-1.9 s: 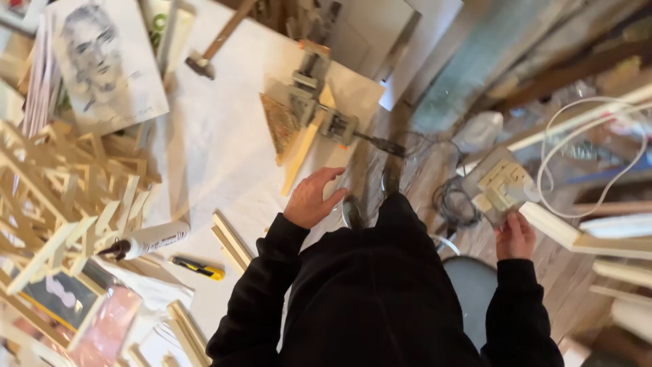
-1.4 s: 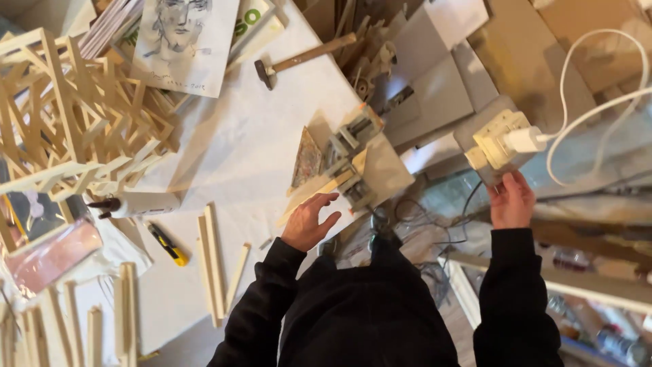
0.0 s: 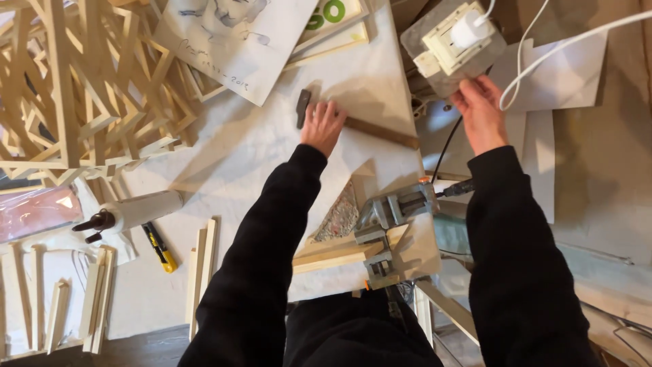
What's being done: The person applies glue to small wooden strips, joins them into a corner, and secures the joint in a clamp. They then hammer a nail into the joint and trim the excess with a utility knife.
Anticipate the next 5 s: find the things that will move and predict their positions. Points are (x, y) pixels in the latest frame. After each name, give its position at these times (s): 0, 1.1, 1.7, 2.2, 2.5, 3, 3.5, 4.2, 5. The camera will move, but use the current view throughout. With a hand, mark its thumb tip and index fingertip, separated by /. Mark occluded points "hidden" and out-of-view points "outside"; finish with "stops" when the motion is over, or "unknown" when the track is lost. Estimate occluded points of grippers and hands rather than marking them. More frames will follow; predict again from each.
power strip on a grey base: (453, 43) (381, 73) stops
hammer with wooden handle: (354, 123) (330, 131) (324, 136) (324, 136) (324, 136) (324, 136) (324, 136) (324, 136) (261, 173)
left hand: (336, 120)/(339, 113) (304, 137)/(308, 119) (297, 251)/(296, 244) (329, 312)/(327, 303) (332, 323)/(329, 314) (296, 342)/(292, 334) (231, 324)/(228, 319) (288, 274)/(285, 261) (272, 310)/(267, 301)
right hand: (465, 83)/(466, 75) (391, 111)/(396, 115) (427, 218)/(424, 221) (368, 310)/(385, 273) (368, 300)/(385, 271) (364, 313)/(379, 280) (345, 305)/(349, 308) (359, 211)/(360, 196) (274, 202)/(262, 181)

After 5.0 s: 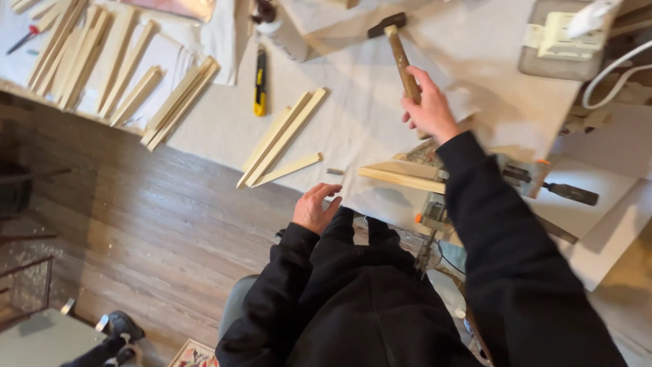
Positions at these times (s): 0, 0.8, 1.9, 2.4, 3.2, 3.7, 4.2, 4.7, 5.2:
hammer with wooden handle: (403, 67) (336, 85) stops
short pale wooden strip: (288, 169) (292, 164) (338, 159) (321, 170) (291, 169) (263, 165) (261, 159) (255, 157) (254, 156)
long pale wooden strip: (275, 139) (275, 139) (281, 116) (260, 117) (244, 172) (238, 177) (225, 181) (221, 189) (224, 188)
left hand: (339, 199)/(339, 189) (274, 167)/(273, 157) (269, 131)/(269, 123) (253, 128)/(251, 119) (237, 175)/(250, 159) (231, 186)/(226, 160) (230, 186)/(216, 161) (243, 176)/(215, 144) (243, 176)/(220, 147)
right hand: (403, 102)/(404, 75) (334, 149)/(330, 141) (342, 189)/(347, 172) (347, 191)/(347, 178) (278, 143)/(276, 133) (241, 141)/(245, 134) (233, 139)/(242, 129) stops

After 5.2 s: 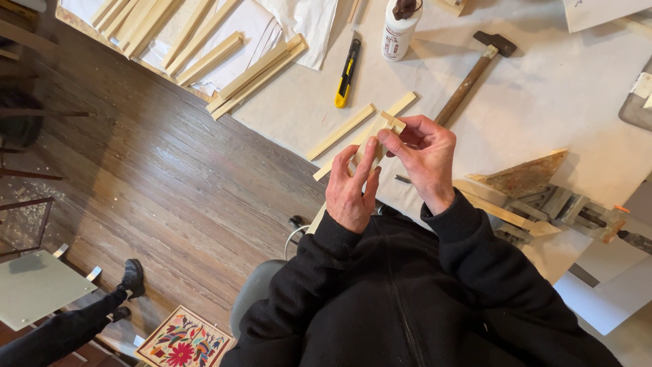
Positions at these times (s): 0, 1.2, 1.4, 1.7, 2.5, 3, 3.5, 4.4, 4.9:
white glue bottle with brown nozzle: (399, 30) (399, 30) (399, 30) (403, 46) (542, 35) (496, 44) (419, 66) (390, 92) (377, 96)
short pale wooden strip: (367, 148) (344, 145) (332, 151) (317, 162) (319, 163) (319, 164) (329, 170) stops
long pale wooden strip: (346, 179) (329, 181) (315, 189) (303, 198) (304, 200) (300, 198) (302, 202) stops
left hand: (376, 172)/(373, 139) (352, 166)/(347, 136) (338, 177)/(333, 148) (326, 183)/(319, 156) (326, 183)/(318, 158) (326, 184)/(320, 158) (331, 195)/(330, 166) stops
right hand: (384, 133)/(389, 124) (411, 84)/(377, 96) (425, 49)/(371, 56) (428, 36)/(396, 38) (473, 59)/(494, 14) (450, 69)/(468, 25) (429, 67)/(419, 43) (414, 71)/(409, 54) (414, 70)/(409, 53)

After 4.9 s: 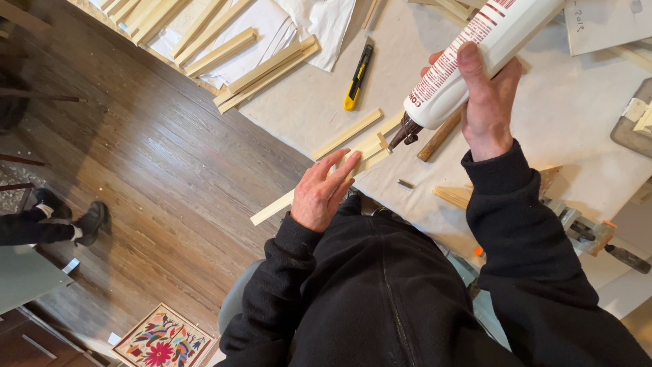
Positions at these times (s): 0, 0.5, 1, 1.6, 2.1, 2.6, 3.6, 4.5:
white glue bottle with brown nozzle: (479, 53) (469, 41) (446, 52) (434, 27) stops
short pale wooden strip: (354, 158) (357, 160) (349, 153) (353, 148) (390, 153) (393, 157) (399, 160) (398, 161)
long pale wooden strip: (320, 187) (321, 186) (314, 183) (318, 176) (349, 168) (353, 173) (357, 177) (355, 178)
left hand: (350, 183)/(357, 151) (352, 185)/(360, 154) (344, 179)/(351, 149) (345, 177)/(354, 144) (372, 184)/(390, 149) (375, 188)/(396, 153) (378, 195)/(402, 160) (377, 194)/(399, 158)
right hand: (468, 54)/(455, 41) (463, 48)/(454, 29) (422, 72)/(425, 38) (406, 59)/(409, 61) (459, 153)/(441, 131) (457, 171)/(436, 156) (467, 165)/(447, 150) (483, 187)/(454, 176)

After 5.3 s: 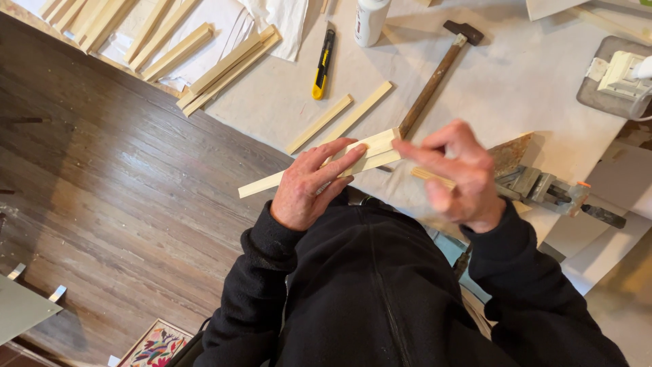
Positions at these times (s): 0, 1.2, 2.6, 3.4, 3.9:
right hand: (432, 173)/(405, 143) (454, 176)/(418, 147) (455, 173)/(419, 135) (442, 174)/(406, 136) (449, 174)/(411, 139)

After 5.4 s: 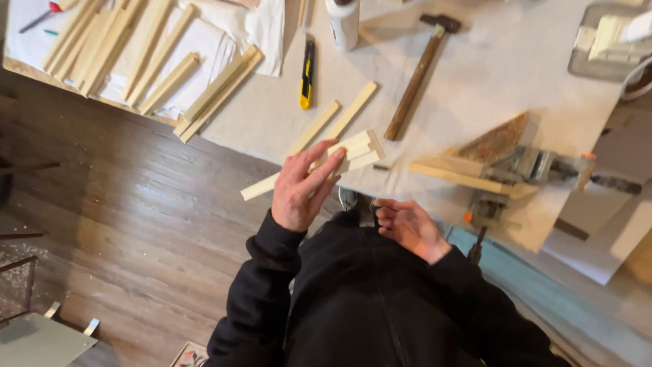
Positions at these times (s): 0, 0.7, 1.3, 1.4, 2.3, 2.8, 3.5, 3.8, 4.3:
short pale wooden strip: (338, 152) (331, 166) (357, 176) (378, 183) (511, 216) (527, 219) (535, 211) (546, 211) (552, 208)
long pale wooden strip: (311, 174) (306, 185) (325, 189) (339, 192) (488, 206) (524, 193) (532, 186) (537, 185) (554, 156)
left hand: (338, 180)/(342, 150) (328, 190)/(335, 163) (351, 198)/(359, 172) (368, 203)/(378, 180) (516, 226)/(543, 211) (537, 236)/(555, 231) (541, 229)/(564, 225) (551, 227)/(574, 222) (547, 220)/(587, 209)
right hand: (404, 202)/(376, 204) (373, 216)/(371, 197) (389, 214)/(383, 206) (425, 202)/(418, 188) (571, 191)/(555, 171) (548, 194)/(524, 161) (542, 190)/(519, 152) (537, 188)/(517, 153) (559, 155)/(554, 123)

